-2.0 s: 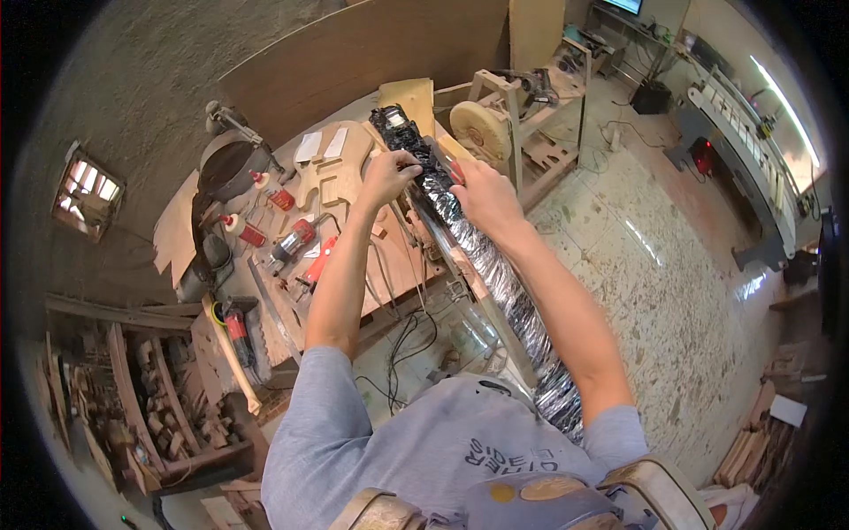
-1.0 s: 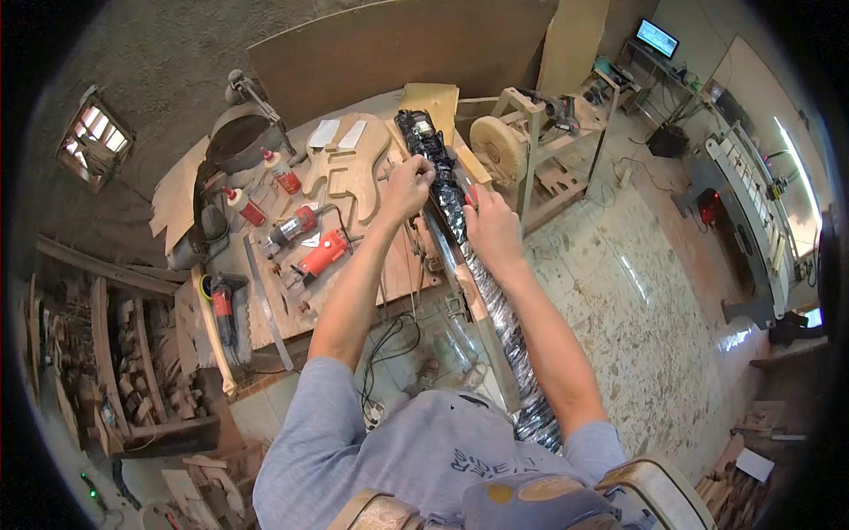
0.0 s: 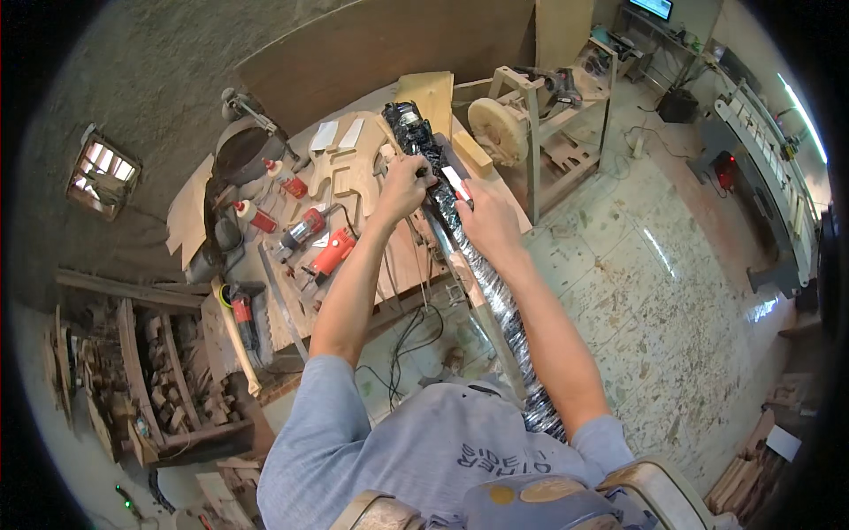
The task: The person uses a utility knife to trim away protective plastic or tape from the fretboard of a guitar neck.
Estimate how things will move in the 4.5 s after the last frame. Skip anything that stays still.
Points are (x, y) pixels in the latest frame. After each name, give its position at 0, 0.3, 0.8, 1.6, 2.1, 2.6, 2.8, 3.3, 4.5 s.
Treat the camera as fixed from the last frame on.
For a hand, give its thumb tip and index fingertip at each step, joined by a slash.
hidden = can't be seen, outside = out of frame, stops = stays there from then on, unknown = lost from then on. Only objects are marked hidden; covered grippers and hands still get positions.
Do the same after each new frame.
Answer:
red utility knife: (460, 188) (458, 186) (459, 190) (475, 183) (476, 201) (471, 195) (474, 180) (498, 201) (477, 195)
right hand: (460, 202)/(467, 190) (458, 201)/(466, 189) (464, 201)/(463, 188) (484, 194)/(479, 186) (484, 212)/(479, 196) (477, 203)/(472, 198) (482, 190)/(476, 181) (485, 217)/(506, 199) (486, 200)/(487, 196)

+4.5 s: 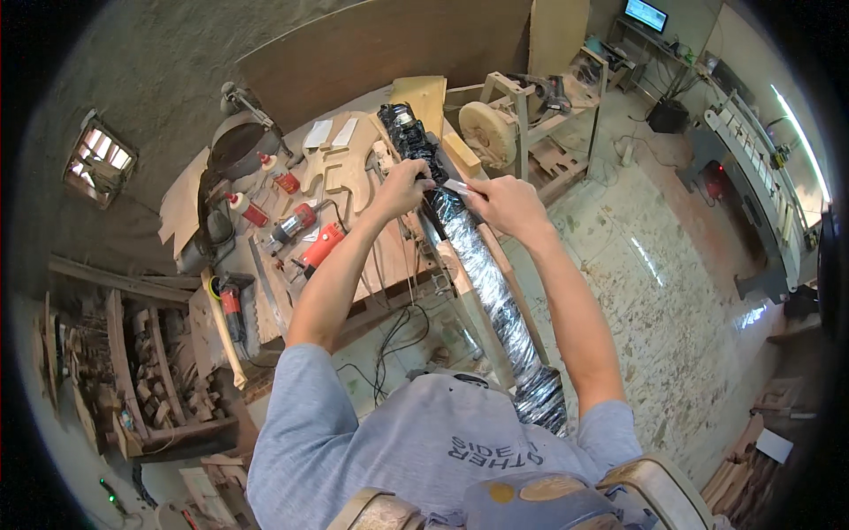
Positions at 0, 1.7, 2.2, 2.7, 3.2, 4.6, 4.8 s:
red utility knife: (464, 189) (470, 190) (456, 190) (463, 198) (472, 214) stops
guitar neck wrapped in black plastic: (467, 242) (471, 249) (466, 246) (466, 245) (471, 247) (476, 260) (476, 262)
left hand: (430, 184)/(423, 179) (437, 201)/(432, 182) (428, 195)/(427, 185) (430, 193)/(430, 186) (428, 194)/(427, 190) (443, 217)/(441, 206) (439, 215)/(436, 206)
right hand: (473, 194)/(474, 191) (478, 196)/(474, 186) (463, 195)/(461, 190) (472, 200)/(469, 196) (480, 218)/(478, 211) (479, 221)/(479, 212) (481, 227)/(479, 218)

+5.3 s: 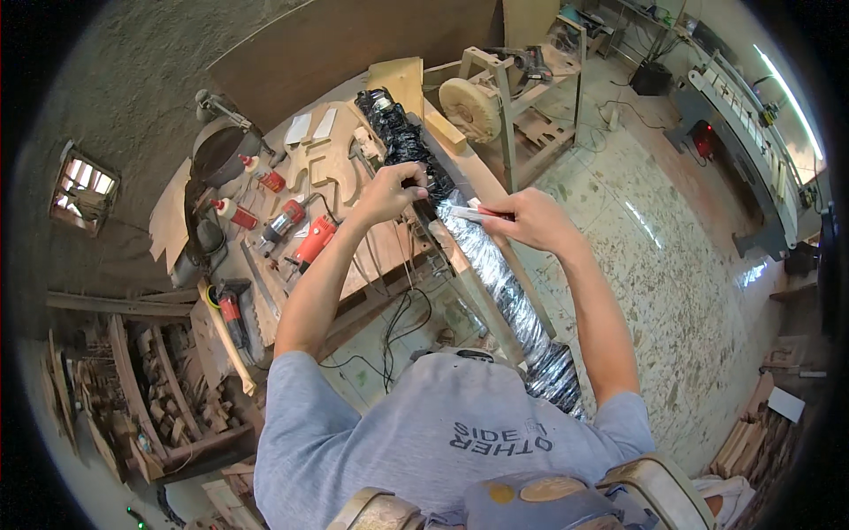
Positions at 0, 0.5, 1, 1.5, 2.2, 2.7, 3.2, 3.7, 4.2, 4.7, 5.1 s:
red utility knife: (480, 213) (494, 190) (445, 148) (447, 142) (402, 130) (422, 115) (406, 140) (419, 127) (423, 126) (450, 121) (433, 145)
guitar neck wrapped in black plastic: (472, 240) (476, 242) (462, 222) (455, 217) (440, 201) (430, 196) (435, 194) (436, 191) (433, 186) (446, 184) (432, 170)
left hand: (422, 194)/(417, 188) (453, 204)/(426, 186) (419, 166)/(387, 153) (402, 170)/(389, 173) (394, 158)/(389, 155) (385, 192)/(378, 191) (397, 163)/(382, 149) (407, 143)/(400, 139) (403, 144)/(396, 138) (407, 146)/(401, 149) (409, 144)/(404, 145)
right hand: (487, 218)/(485, 208) (479, 203)/(492, 198) (425, 180)/(457, 159) (447, 159)/(459, 158) (407, 154)/(413, 137) (420, 123)/(429, 122) (403, 156)/(406, 143) (419, 137)/(426, 132) (414, 139)/(423, 134) (444, 129)/(451, 125) (432, 165)/(437, 129)

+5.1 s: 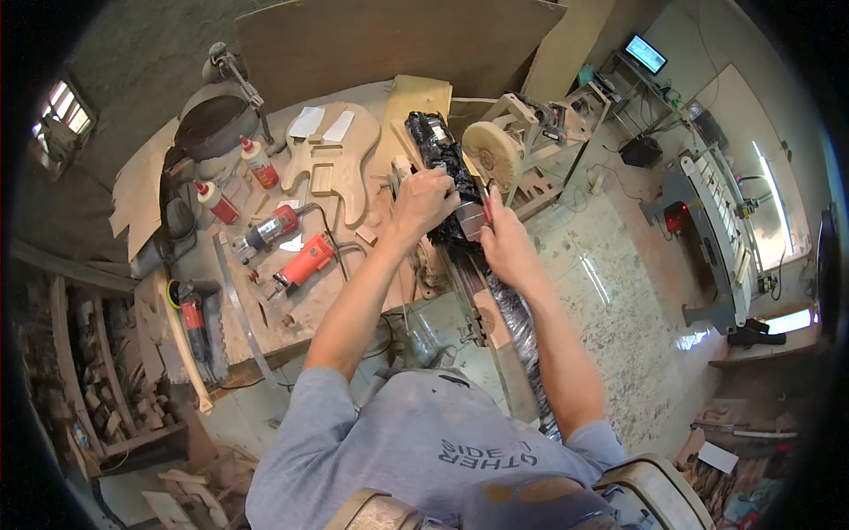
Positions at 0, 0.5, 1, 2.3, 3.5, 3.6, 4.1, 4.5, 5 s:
red utility knife: (487, 207) (470, 213) (463, 204) (469, 199) (466, 199) (468, 195) (455, 181) (459, 190) (458, 152)
guitar neck wrapped in black plastic: (471, 228) (455, 228) (449, 225) (449, 215) (445, 214) (447, 211) (437, 202) (438, 212) (457, 217)
left hand: (454, 193)/(448, 191) (453, 191)/(445, 190) (451, 191)/(442, 190) (450, 190)/(444, 178) (443, 186)/(442, 170) (442, 183)/(443, 174) (439, 175)/(432, 169) stops
right hand: (481, 227)/(493, 190) (468, 234)/(479, 200) (465, 234)/(473, 198) (465, 226)/(478, 195) (461, 217)/(476, 188) (461, 214)/(477, 184) (454, 210)/(464, 180) (455, 207)/(471, 178) (456, 180)/(463, 159)

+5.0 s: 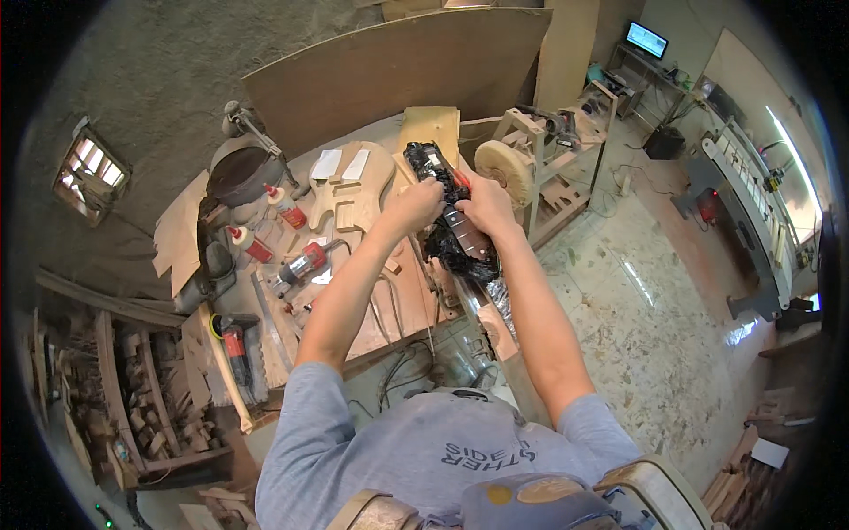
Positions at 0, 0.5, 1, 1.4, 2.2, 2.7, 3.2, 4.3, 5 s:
red utility knife: (459, 176) (467, 173) (466, 172) (474, 180) (473, 178) (470, 176) (448, 180) (434, 188) (452, 187)
guitar neck wrapped in black plastic: (467, 238) (457, 235) (457, 236) (455, 234) (454, 232) (456, 239) (438, 235) (428, 228) (439, 231)
left hand: (440, 203)/(436, 197) (426, 206)/(414, 201) (433, 193)/(430, 185) (355, 161)/(349, 161) (420, 181)/(413, 177) (420, 199)/(411, 180) (420, 181)/(413, 176) (418, 179)/(413, 177) (429, 185)/(417, 176)
right hand: (460, 203)/(465, 182) (468, 198)/(479, 190) (466, 195)/(477, 187) (474, 203)/(484, 197) (472, 201)/(482, 194) (471, 199)/(480, 191) (448, 192)/(453, 180) (435, 206)/(443, 184) (449, 196)/(455, 181)

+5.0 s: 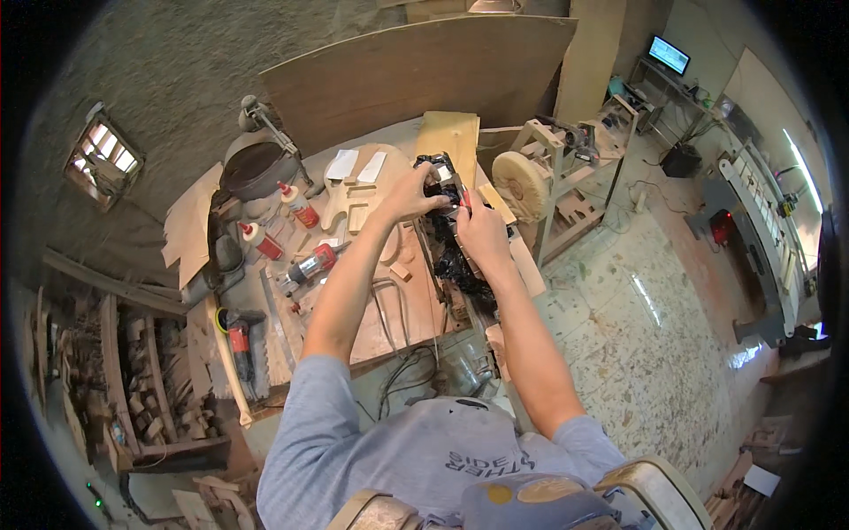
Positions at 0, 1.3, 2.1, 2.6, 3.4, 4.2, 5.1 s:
red utility knife: (466, 199) (460, 204) (454, 202) (446, 205) (452, 209) (472, 187) (486, 188)
guitar neck wrapped in black plastic: (450, 242) (447, 242) (442, 235) (437, 236) (444, 245) (464, 254) (470, 252)
left hand: (442, 195)/(431, 186) (427, 192)/(420, 190) (428, 192)/(426, 185) (425, 186)/(419, 181) (435, 202)/(424, 195) (444, 230)/(430, 212) (435, 229)/(428, 226)
right hand: (462, 208)/(469, 193) (459, 216)/(466, 207) (454, 216)/(462, 205) (445, 218)/(455, 197) (455, 219)/(460, 211) (459, 205)/(470, 199) (474, 212)/(489, 206)

